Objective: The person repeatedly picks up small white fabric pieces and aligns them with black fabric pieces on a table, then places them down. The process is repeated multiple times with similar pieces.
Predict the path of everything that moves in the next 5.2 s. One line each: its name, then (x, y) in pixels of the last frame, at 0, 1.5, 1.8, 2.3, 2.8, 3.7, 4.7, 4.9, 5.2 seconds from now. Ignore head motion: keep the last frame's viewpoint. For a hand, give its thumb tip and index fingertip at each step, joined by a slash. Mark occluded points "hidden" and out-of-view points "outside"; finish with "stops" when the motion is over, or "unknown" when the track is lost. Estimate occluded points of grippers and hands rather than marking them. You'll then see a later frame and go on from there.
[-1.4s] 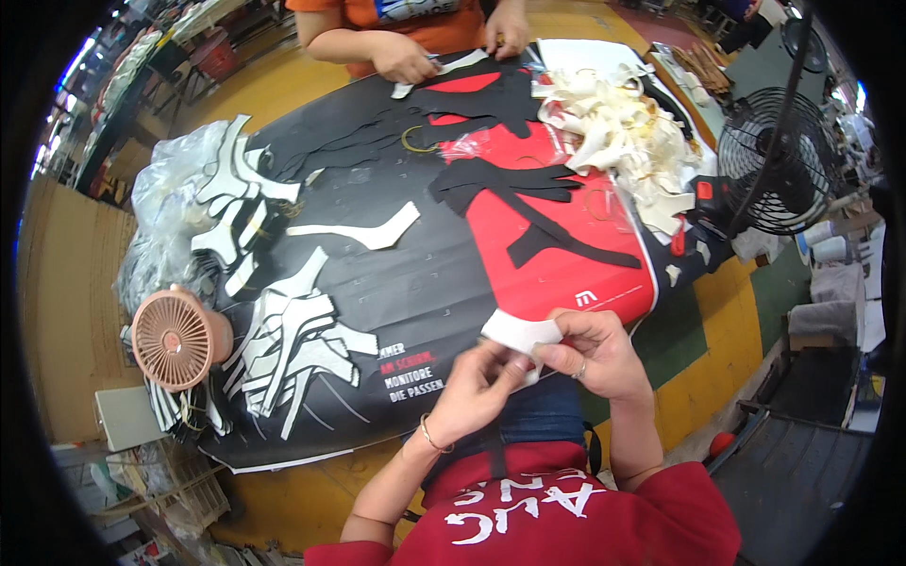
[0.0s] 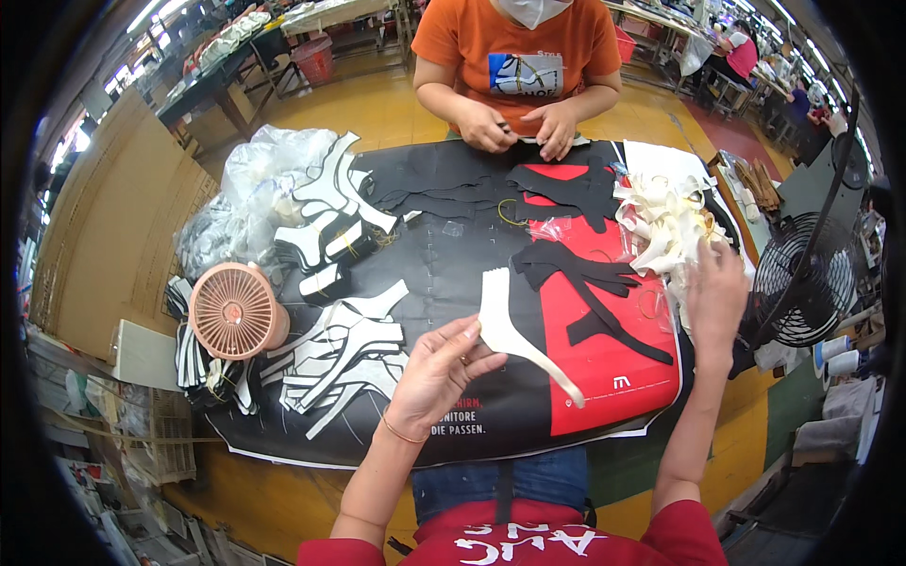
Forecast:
cream Y-shaped piece: (498, 328) (521, 365) (516, 370) (513, 377) (513, 394) (446, 374) (484, 385) (408, 361) (400, 376)
white Y-shaped fabric piece: hidden hidden hidden hidden (547, 378) (448, 264) stops
white Y-shaped fabric piece: hidden hidden hidden hidden hidden hidden (503, 369) (603, 295) (659, 242)
left hand: (469, 325)/(493, 314) (519, 407)/(524, 400) (510, 407)/(515, 401) (509, 407)/(512, 403) (483, 406)/(490, 402) (418, 391)/(427, 391) (456, 397)/(462, 393) (368, 383)/(382, 371) (367, 389)/(379, 382)
right hand: (690, 271)/(705, 247) (538, 411)/(536, 394) (531, 412)/(529, 397) (529, 409)/(528, 401) (568, 383)/(554, 386) (445, 286)/(456, 278) (532, 372)/(517, 371) (635, 309)/(619, 308) (669, 250)/(667, 243)

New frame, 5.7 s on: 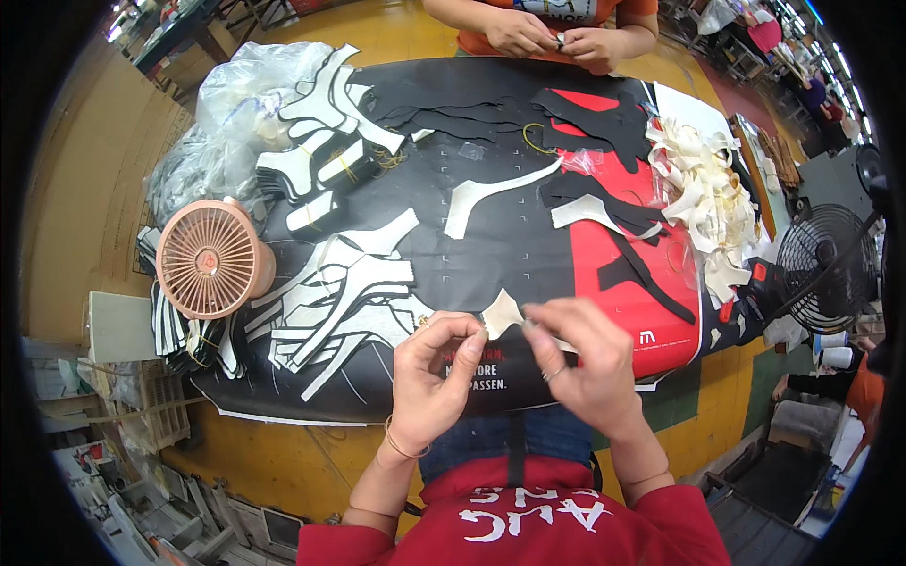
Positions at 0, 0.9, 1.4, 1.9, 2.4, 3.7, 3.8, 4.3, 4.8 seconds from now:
cream Y-shaped piece: (501, 313) (516, 317) (509, 317) (513, 329) (522, 340) (518, 330) (520, 331) (527, 335) (525, 338)
left hand: (481, 338)/(484, 335) (507, 349)/(511, 341) (504, 349)/(507, 342) (505, 351)/(506, 344) (498, 362)/(498, 354) (493, 345)/(508, 333) (497, 348)/(510, 334) (513, 357)/(522, 331) (513, 355)/(521, 333)
right hand: (535, 325)/(535, 303) (527, 357)/(524, 329) (521, 368)/(521, 325) (525, 362)/(523, 336) (548, 340)/(542, 332) (522, 351)/(524, 338) (522, 353)/(524, 342) (531, 357)/(532, 347) (531, 357)/(532, 347)

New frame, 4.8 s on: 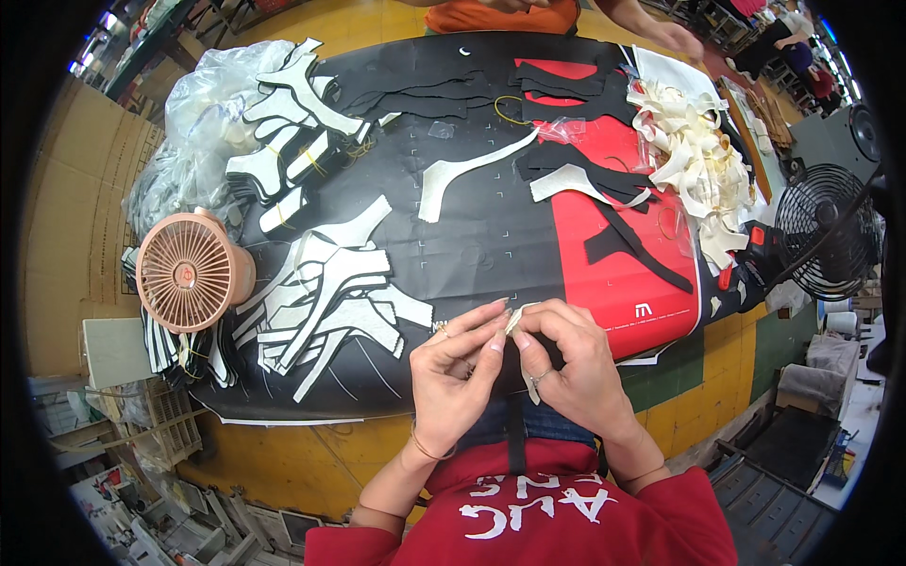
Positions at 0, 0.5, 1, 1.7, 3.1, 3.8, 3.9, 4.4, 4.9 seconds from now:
cream Y-shaped piece: (514, 320) (496, 321) (351, 289) (436, 289) (374, 166) stops
white Y-shaped fabric piece: hidden (509, 335) (753, 273) (670, 220) (569, 318) (531, 302) (529, 300) stops
left hand: (499, 340)/(506, 316) (472, 325)/(480, 317) (293, 306)/(303, 300) (364, 302)/(377, 295) (495, 347)/(495, 316) (500, 352)/(498, 326) (498, 353)/(498, 327) (492, 354)/(493, 332) (505, 354)/(500, 321)
right hand: (518, 340)/(519, 330) (523, 350)/(521, 343) (785, 296)/(762, 294) (676, 243)/(682, 238) (545, 331)/(547, 317) (531, 287)/(541, 293) (531, 286)/(541, 293) (524, 289)/(537, 294) (520, 293)/(534, 293)

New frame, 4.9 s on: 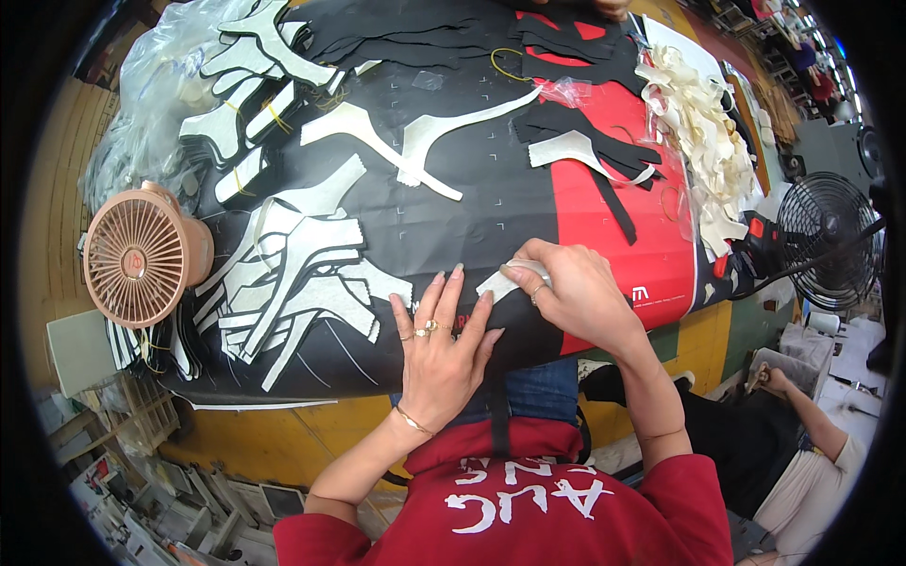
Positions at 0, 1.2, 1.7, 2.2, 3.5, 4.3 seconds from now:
white Y-shaped fabric piece: (571, 146) (571, 146) (571, 146) (571, 146) (571, 146) (603, 202)
white Y-shaped fabric piece: (512, 277) (532, 273) (517, 271) (516, 270) (447, 321) hidden
black Y-shaped fabric piece: (490, 276) (490, 276) (490, 276) (490, 276) (462, 325) (565, 138)
left hand: (490, 334)/(486, 298) (536, 338)/(523, 259) (536, 337)/(533, 273) (537, 347)/(544, 286) (495, 346)/(489, 334) (519, 188)/(519, 162)
right hand: (510, 268)/(524, 268) (580, 296)/(601, 264) (584, 306)/(609, 273) (609, 311)/(642, 278) (651, 283)/(657, 267) (616, 209)/(620, 205)

